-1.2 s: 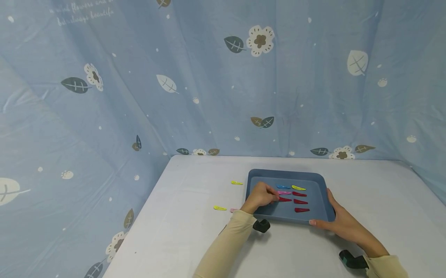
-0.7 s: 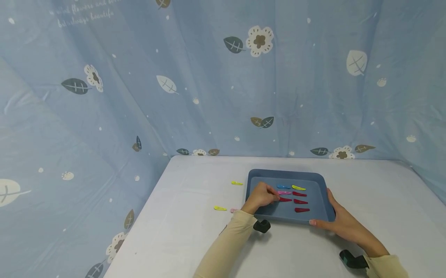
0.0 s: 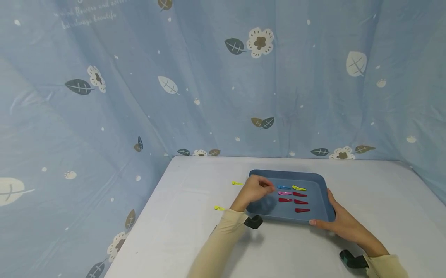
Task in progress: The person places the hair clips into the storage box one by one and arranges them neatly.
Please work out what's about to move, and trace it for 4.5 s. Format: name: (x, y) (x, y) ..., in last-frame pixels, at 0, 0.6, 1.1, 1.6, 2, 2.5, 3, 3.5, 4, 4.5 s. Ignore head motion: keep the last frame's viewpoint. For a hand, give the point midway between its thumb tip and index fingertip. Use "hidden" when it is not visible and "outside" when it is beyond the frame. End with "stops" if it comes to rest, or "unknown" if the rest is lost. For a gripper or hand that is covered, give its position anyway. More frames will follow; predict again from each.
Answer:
left hand: (273, 190) (247, 181) (226, 182) (218, 190) (216, 195) (213, 201) (214, 207) (214, 209) (215, 206) (214, 203)

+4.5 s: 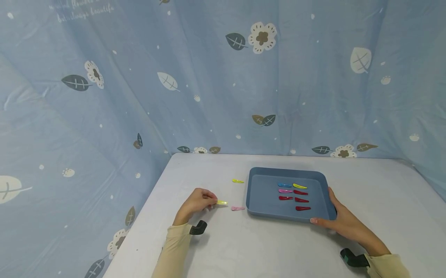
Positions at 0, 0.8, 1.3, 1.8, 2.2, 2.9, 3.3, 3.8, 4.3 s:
yellow hair clip: (221, 202) (223, 198) (228, 194) (236, 192) (244, 190) (258, 188) (266, 189) (275, 190) (281, 192)
left hand: (215, 202) (216, 197) (220, 195) (229, 193) (236, 192) (251, 190) (258, 190) (268, 190) (273, 192)

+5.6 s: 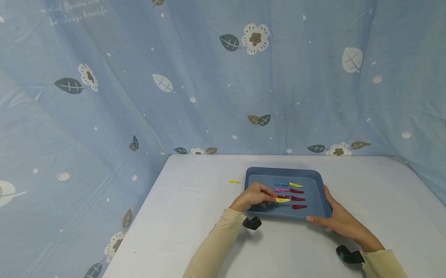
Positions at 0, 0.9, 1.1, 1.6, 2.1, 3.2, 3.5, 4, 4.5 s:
left hand: (276, 201) (277, 204) (277, 204) (277, 204) (277, 204) (276, 201) (267, 193) (243, 180) (229, 171)

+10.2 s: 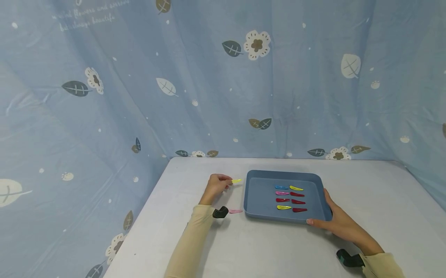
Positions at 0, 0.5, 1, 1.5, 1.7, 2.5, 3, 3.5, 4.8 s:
yellow hair clip: (237, 181) (240, 178) (245, 177) (250, 176) (252, 175) (260, 177) (264, 180) (266, 182) (267, 187)
left hand: (229, 182) (233, 178) (238, 177) (243, 176) (245, 176) (253, 177) (257, 180) (260, 183) (262, 186)

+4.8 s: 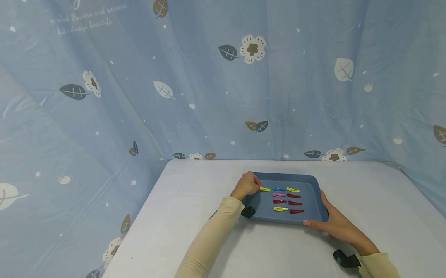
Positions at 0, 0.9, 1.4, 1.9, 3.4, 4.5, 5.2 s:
left hand: (259, 188) (259, 188) (259, 188) (259, 187) (230, 189) (226, 206) (227, 215)

